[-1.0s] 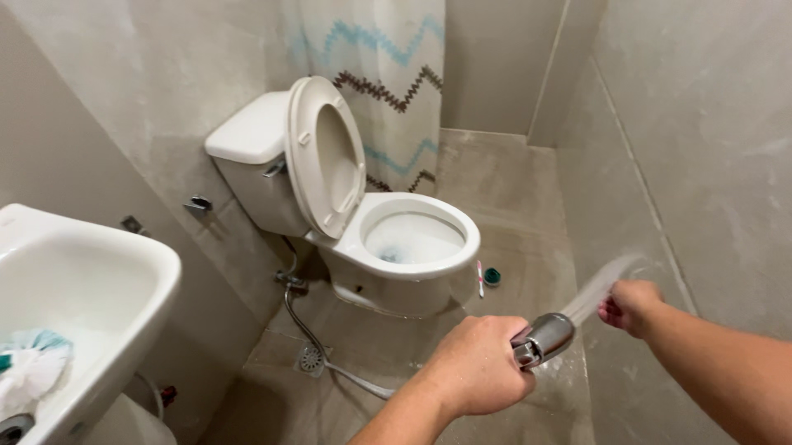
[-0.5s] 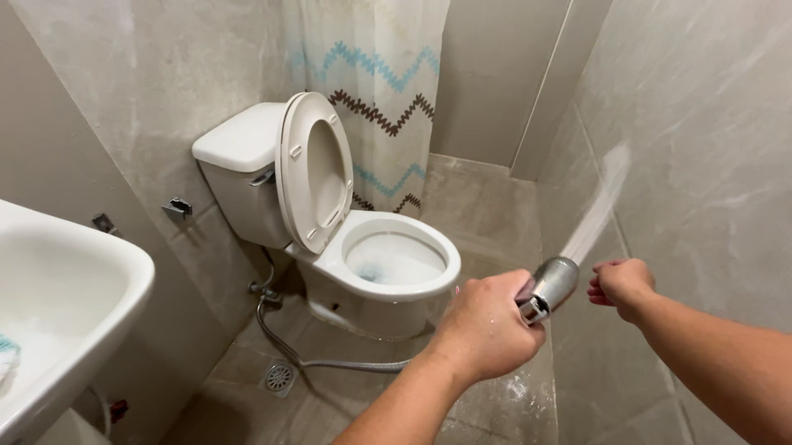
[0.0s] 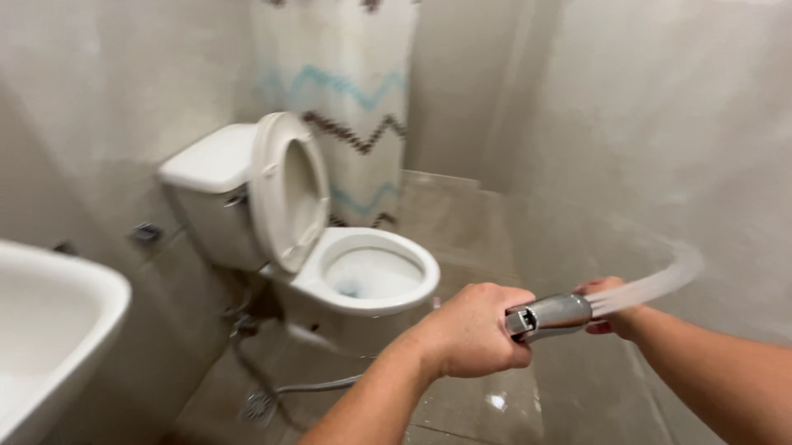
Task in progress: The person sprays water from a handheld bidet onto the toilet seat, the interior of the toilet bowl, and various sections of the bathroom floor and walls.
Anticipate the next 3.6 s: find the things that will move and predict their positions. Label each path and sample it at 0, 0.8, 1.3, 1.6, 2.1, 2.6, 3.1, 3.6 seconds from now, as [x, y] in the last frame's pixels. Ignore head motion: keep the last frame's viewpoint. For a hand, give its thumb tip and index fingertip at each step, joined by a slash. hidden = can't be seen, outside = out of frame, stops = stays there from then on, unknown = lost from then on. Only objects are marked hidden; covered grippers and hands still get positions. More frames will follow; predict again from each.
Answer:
chrome handheld bidet sprayer with hose: [549, 316] [470, 357] [443, 352] [429, 431] outside outside outside outside
left hand: [518, 356]/[517, 341] [441, 390]/[448, 375] [423, 394]/[429, 376] outside outside outside outside outside
right hand: [580, 289]/[576, 291] [555, 332]/[555, 336] [492, 339]/[495, 340] [447, 390]/[451, 385] [369, 419]/[375, 417] [362, 344]/[374, 339] [288, 433]/[308, 389] outside

